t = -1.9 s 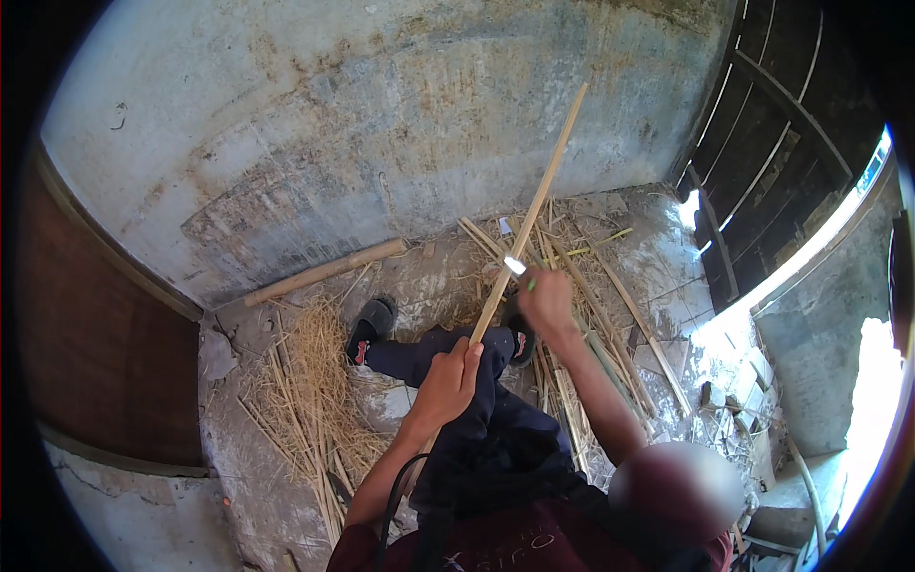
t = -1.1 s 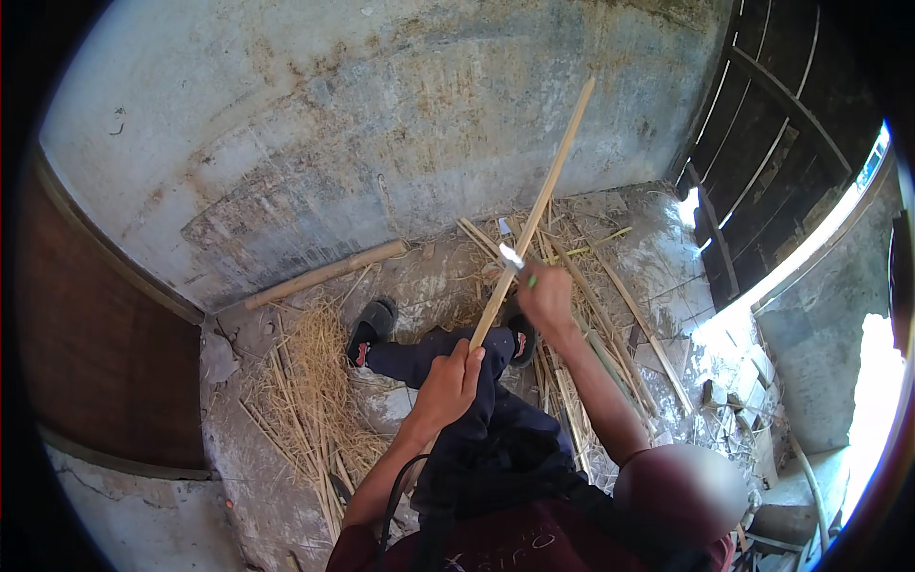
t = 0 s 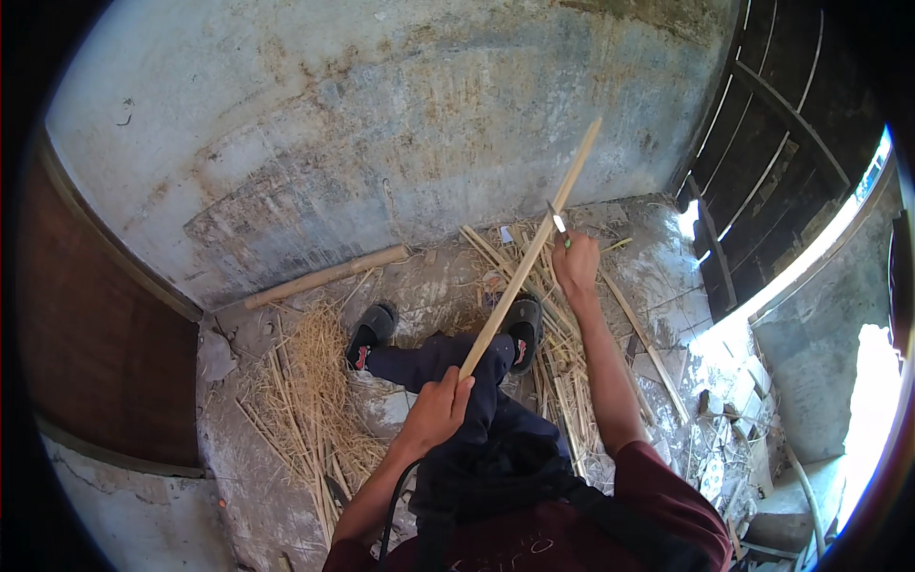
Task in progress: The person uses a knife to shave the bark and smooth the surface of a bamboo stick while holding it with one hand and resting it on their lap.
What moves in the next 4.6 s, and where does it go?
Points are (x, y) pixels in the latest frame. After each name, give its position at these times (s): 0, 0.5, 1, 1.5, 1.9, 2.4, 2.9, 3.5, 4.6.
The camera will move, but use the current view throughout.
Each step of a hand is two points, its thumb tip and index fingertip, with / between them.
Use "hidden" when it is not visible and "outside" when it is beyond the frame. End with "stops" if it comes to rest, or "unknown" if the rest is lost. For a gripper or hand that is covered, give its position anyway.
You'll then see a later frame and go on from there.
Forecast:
long flat bamboo strip: (513, 287) (502, 292) (521, 302) (514, 285) (527, 277) (517, 278) (520, 284) (489, 278) (507, 284)
knife with green handle: (560, 229) (555, 261) (575, 261) (567, 302) (556, 303) (523, 309) (518, 309) (558, 319) (486, 325)
left hand: (466, 376)/(456, 385) (463, 377)/(456, 392) (489, 374)/(489, 377) (486, 338)/(497, 350) (499, 333)/(508, 338) (487, 344)/(500, 335) (490, 352)/(491, 332) (470, 340)/(482, 330) (485, 348)/(486, 343)
right hand: (553, 240)/(554, 242) (538, 267)/(522, 256) (547, 266)/(539, 262) (560, 316)/(572, 300) (564, 326)/(566, 310) (540, 330)/(539, 309) (536, 320)/(528, 311) (570, 327)/(561, 324) (503, 342)/(500, 334)

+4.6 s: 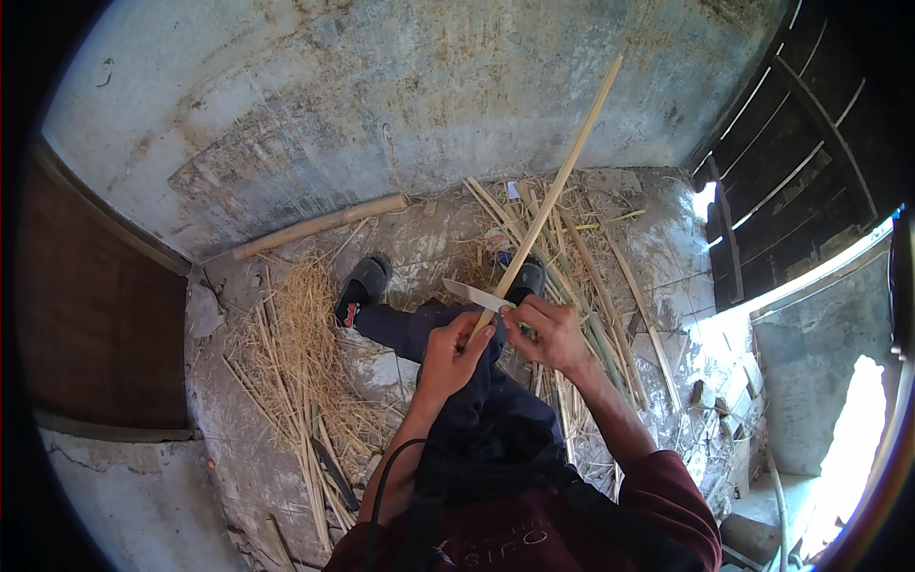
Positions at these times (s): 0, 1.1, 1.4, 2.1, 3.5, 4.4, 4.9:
knife with green handle: (493, 303) (497, 306) (496, 301) (514, 293) (529, 255) (529, 252) (514, 274)
left hand: (489, 328)/(491, 321) (489, 327)/(490, 320) (490, 324)/(488, 317) (491, 325)/(490, 312) (486, 325)/(461, 320) (489, 328)/(476, 315) (488, 326)/(475, 315)
right hand: (510, 324)/(508, 316) (513, 324)/(512, 320) (512, 318)/(513, 315) (524, 304)/(530, 305) (543, 264)/(549, 261) (545, 270)/(548, 265) (531, 287)/(535, 282)

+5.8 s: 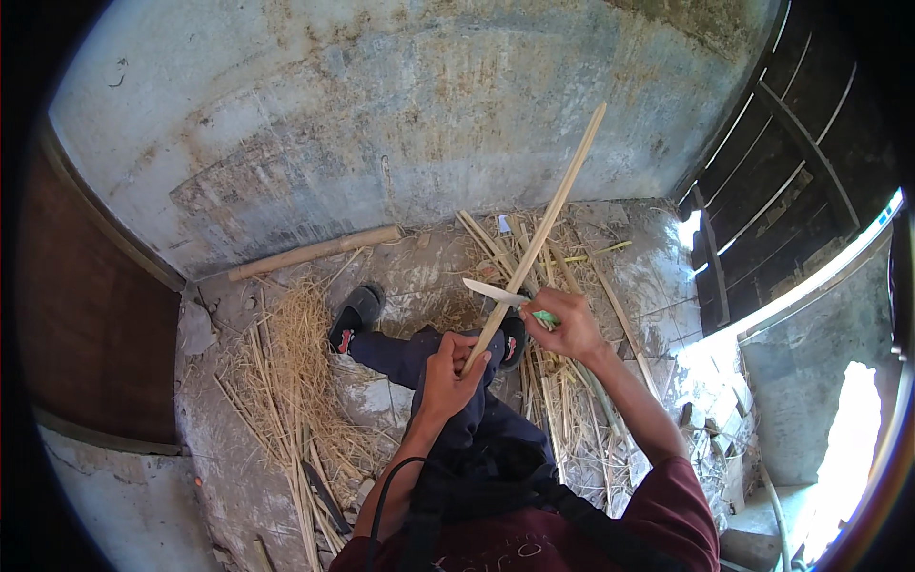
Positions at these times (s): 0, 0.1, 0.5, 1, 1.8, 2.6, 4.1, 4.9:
long flat bamboo strip: (512, 287) (513, 290) (523, 284) (549, 309) (496, 309) (524, 289) (513, 284) (498, 278)
knife with green handle: (515, 300) (529, 282) (577, 208) (689, 208) (565, 313) (508, 333) (553, 248) (497, 304)
left hand: (486, 355)/(473, 344) (487, 356)/(474, 345) (488, 358)/(474, 346) (496, 367)/(486, 350) (460, 388)/(478, 380) (488, 360)/(489, 350) (488, 356)/(485, 341) (479, 343)/(474, 329)
right hand: (530, 311)/(534, 308) (541, 294)/(546, 291) (583, 222)/(587, 220) (681, 217)/(685, 217) (571, 320)/(567, 335) (516, 345)/(516, 335) (556, 251)/(554, 245) (510, 309)/(504, 299)

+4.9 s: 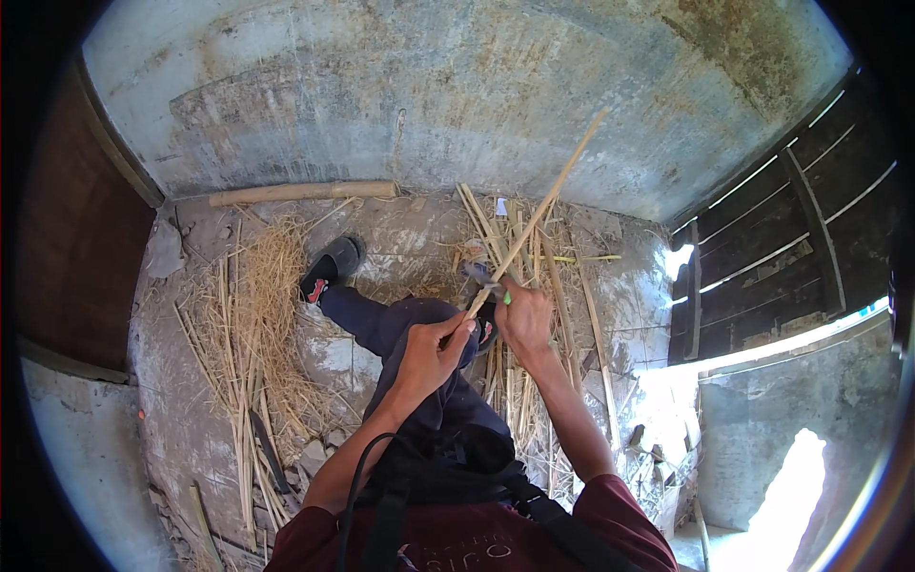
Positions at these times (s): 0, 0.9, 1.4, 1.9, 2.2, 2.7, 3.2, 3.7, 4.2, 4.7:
long flat bamboo strip: (506, 262) (513, 260) (509, 264) (512, 263) (514, 262) (515, 262) (486, 255) (436, 184) (180, 170) (413, 275)
knife with green handle: (495, 287) (497, 290) (548, 227) (555, 217) (586, 176) (616, 189) (565, 319) (592, 336) (589, 329) (594, 324)
left hand: (472, 325)/(468, 309) (471, 329)/(468, 313) (472, 333)/(469, 319) (472, 335)/(470, 319) (470, 334)/(469, 321) (466, 337)/(465, 322) (440, 318)/(458, 325) (410, 265)/(423, 246) (259, 181)/(272, 173) (402, 264)/(406, 263)
right hand: (507, 296)/(502, 284) (510, 297)/(505, 284) (554, 238)/(552, 237) (561, 226)/(559, 221) (590, 191)/(589, 191) (615, 199)/(620, 203) (551, 329)/(547, 328) (571, 341)/(562, 341) (566, 338)/(553, 333) (610, 325)/(571, 290)

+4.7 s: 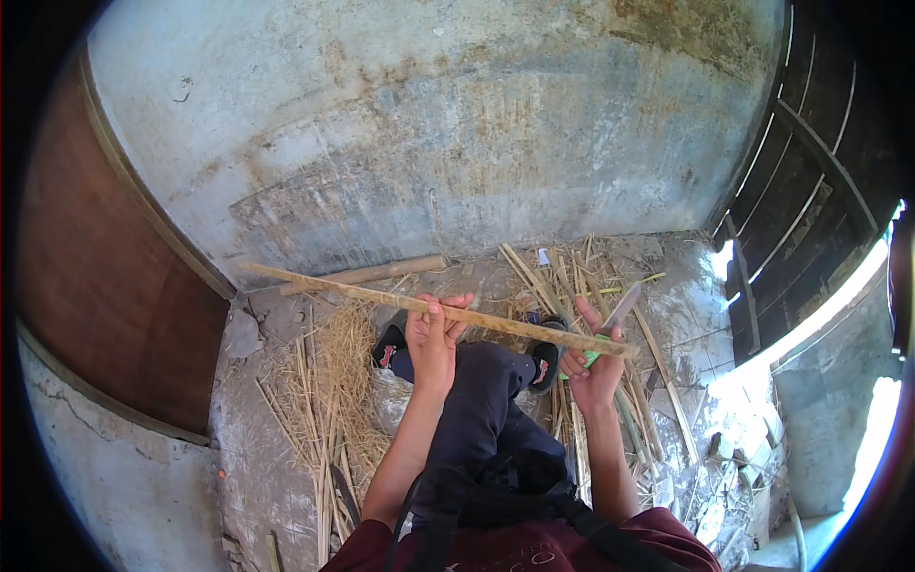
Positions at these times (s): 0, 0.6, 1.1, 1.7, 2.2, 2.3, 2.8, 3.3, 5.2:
long flat bamboo strip: (443, 310) (482, 342) (495, 382) (479, 375) (503, 336) (510, 335) (519, 340) (518, 331) hidden
knife with green handle: (609, 327) (658, 343) (635, 339) (626, 336) (544, 358) (529, 364) (524, 363) (520, 350) (516, 341)
left hand: (433, 303)/(438, 303) (480, 352)/(477, 339) (441, 412)/(430, 380) (424, 411)/(411, 412) (457, 392)/(456, 409) (462, 391)/(461, 410) (476, 394)/(473, 413) (484, 385)/(476, 404) unknown
right hand: (621, 324)/(584, 303) (687, 343)/(644, 342) (656, 331)/(620, 341) (641, 332)/(622, 330) (553, 372)/(560, 358) (537, 379)/(542, 364) (531, 371)/(530, 354) (534, 354)/(531, 346) (528, 357)/(534, 347)

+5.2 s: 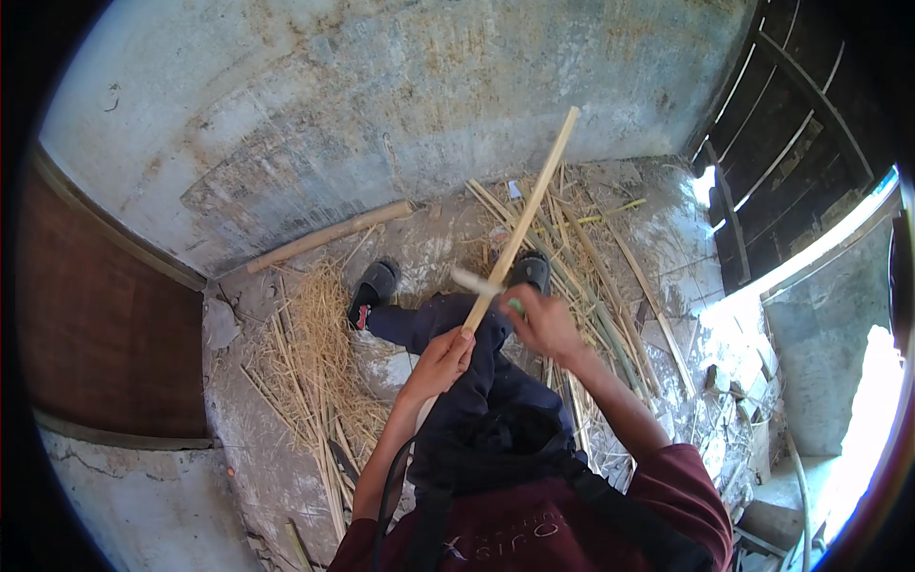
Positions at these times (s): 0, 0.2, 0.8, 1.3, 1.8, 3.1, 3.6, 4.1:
knife with green handle: (493, 292) (492, 292) (497, 291) (501, 279) (521, 266) (495, 280) (489, 290) (483, 295)
right hand: (509, 308)/(514, 296) (507, 307)/(513, 301) (509, 304)/(512, 300) (511, 299)/(512, 294) (531, 281)/(534, 276) (506, 299)/(507, 294) stops

